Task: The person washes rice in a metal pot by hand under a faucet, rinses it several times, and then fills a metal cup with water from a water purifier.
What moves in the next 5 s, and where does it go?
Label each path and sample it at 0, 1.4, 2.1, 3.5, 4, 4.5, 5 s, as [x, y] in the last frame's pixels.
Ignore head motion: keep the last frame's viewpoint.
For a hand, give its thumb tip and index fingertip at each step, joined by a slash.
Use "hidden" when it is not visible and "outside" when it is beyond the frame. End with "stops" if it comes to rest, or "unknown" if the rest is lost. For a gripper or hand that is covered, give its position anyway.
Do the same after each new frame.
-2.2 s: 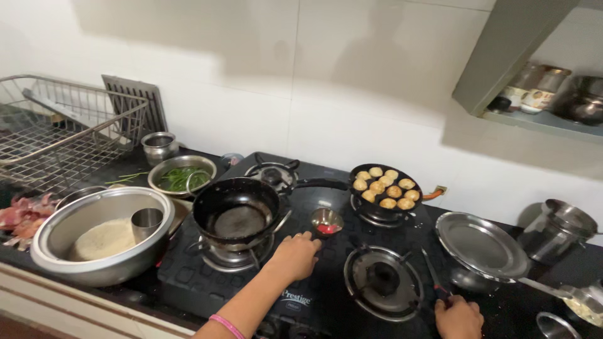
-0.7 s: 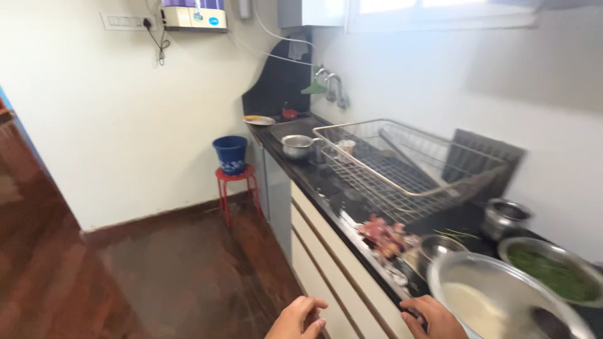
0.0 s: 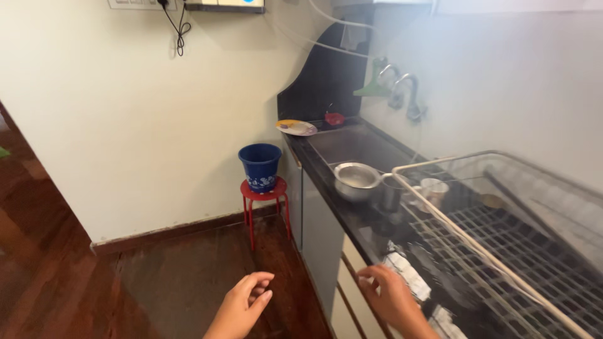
small metal rice pot: [357, 181] [365, 203] [350, 156] [342, 151] stops
left hand: [269, 294]/[270, 279] [348, 183]/[345, 194] [338, 138]/[333, 147] [335, 145]/[333, 151] stops
right hand: [360, 288]/[356, 277] [345, 211]/[362, 205] [348, 163]/[357, 155] [337, 161]/[339, 164] [344, 169]/[357, 163] [340, 159]/[344, 163] [335, 164]/[349, 168]

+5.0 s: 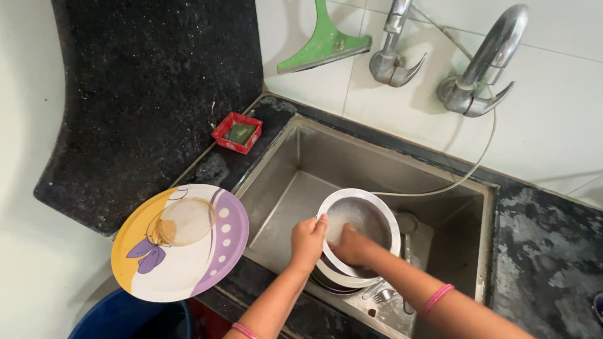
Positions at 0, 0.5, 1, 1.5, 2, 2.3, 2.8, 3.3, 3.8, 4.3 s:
small metal rice pot: [358, 234] [357, 232] [358, 232] [355, 224] [349, 210] [357, 192] [368, 182] [371, 171] [372, 169] [376, 165]
left hand: [324, 217]/[324, 235] [324, 216]/[323, 237] [323, 216]/[325, 235] [315, 214]/[322, 231] [315, 197]/[309, 217] [332, 179]/[321, 198] [350, 167]/[333, 184] [354, 159]/[339, 175] [359, 159]/[342, 174] [364, 160]/[345, 173]
right hand: [326, 242]/[347, 229] [335, 224]/[341, 224] [336, 241]/[346, 216] [375, 186]/[379, 184] [404, 179]/[402, 196] [384, 222]/[382, 224] [365, 221]/[363, 221] [368, 220]/[364, 216] [367, 216]/[365, 217] [368, 206]/[364, 209]

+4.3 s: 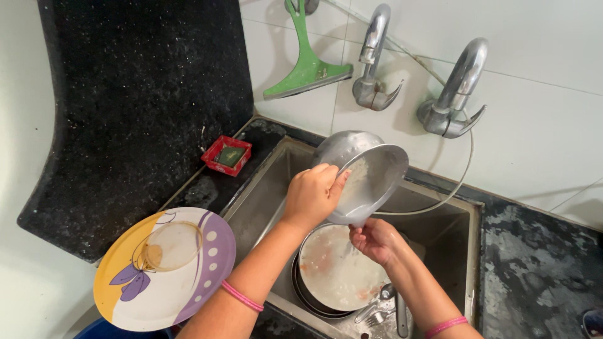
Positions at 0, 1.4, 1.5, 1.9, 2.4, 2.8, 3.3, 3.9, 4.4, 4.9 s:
small metal rice pot: [360, 178] [370, 166] [371, 166] [373, 166] [374, 165] [375, 165] [376, 166] [379, 165] [381, 166] [337, 173]
left hand: [348, 173]/[331, 186] [358, 178]/[341, 185] [358, 179]/[342, 185] [361, 181]/[342, 188] [361, 183]/[341, 188] [362, 184]/[343, 189] [364, 184]/[344, 188] [366, 183]/[346, 188] [364, 178]/[349, 183] [308, 160]/[302, 176]
right hand: [358, 220]/[353, 223] [356, 199]/[349, 199] [356, 198]/[350, 199] [355, 201]/[347, 202] [357, 196]/[350, 196] [357, 195]/[350, 196] [359, 196]/[352, 196] [361, 194]/[355, 196] [365, 198]/[358, 198] [379, 215]/[374, 216]

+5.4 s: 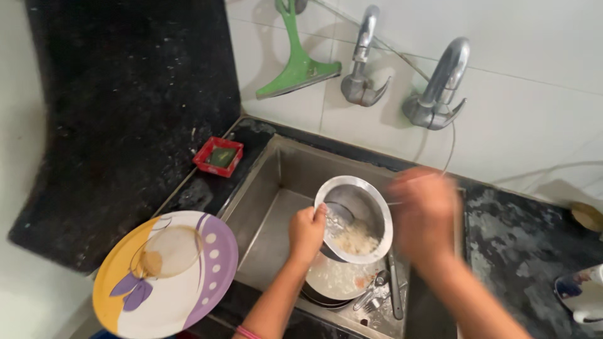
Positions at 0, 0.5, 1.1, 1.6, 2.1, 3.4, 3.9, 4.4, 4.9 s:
small metal rice pot: [352, 219] [393, 275] outside outside outside stops
left hand: [325, 204]/[318, 222] [347, 253]/[354, 266] [442, 304]/[444, 321] [428, 308]/[429, 321] outside outside outside outside outside
right hand: [404, 186]/[402, 188] [464, 281]/[442, 258] outside outside outside outside outside outside outside

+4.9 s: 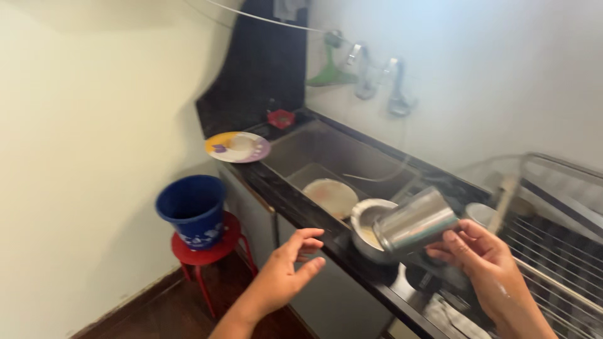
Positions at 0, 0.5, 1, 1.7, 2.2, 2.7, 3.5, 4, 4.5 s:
steel tumbler cup: [416, 223] [297, 193] [276, 156] [315, 143] [339, 132] [344, 120] [347, 124] [348, 134] [347, 135]
chrome faucet lever handle: [369, 90] [369, 90] [369, 90] [369, 90] [371, 96] [366, 93] [366, 93] [366, 93] [369, 104]
left hand: [320, 262]/[319, 234] [286, 208]/[284, 173] [272, 158]/[281, 147] [312, 130]/[320, 134] [340, 120]/[342, 127] [336, 107]/[349, 112] [346, 121]/[357, 126] [351, 132]/[349, 125] [349, 141]/[345, 121]
right hand: [451, 233]/[437, 230] [309, 199]/[310, 196] [304, 148]/[309, 146] [392, 123]/[401, 119] [387, 105]/[389, 103] [347, 112]/[345, 111] [344, 112]/[346, 116] [350, 108]/[348, 113] [387, 109]/[389, 109]

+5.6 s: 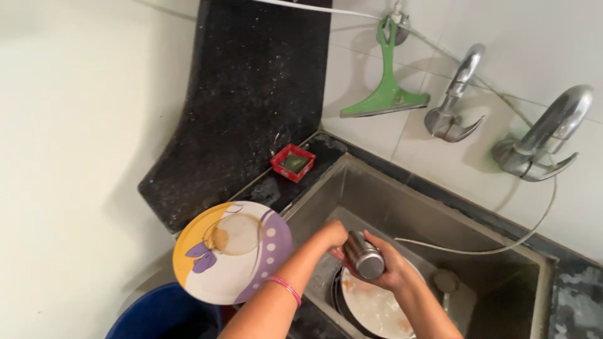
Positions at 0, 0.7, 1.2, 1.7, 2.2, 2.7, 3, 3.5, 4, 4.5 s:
steel tumbler cup: [364, 255] [382, 284] [382, 268] outside hidden hidden hidden hidden hidden hidden
left hand: [352, 227]/[344, 237] [331, 281]/[338, 252] [329, 296]/[350, 271] unknown
right hand: [370, 229]/[350, 241] [385, 249]/[383, 249] [382, 233]/[386, 238] unknown

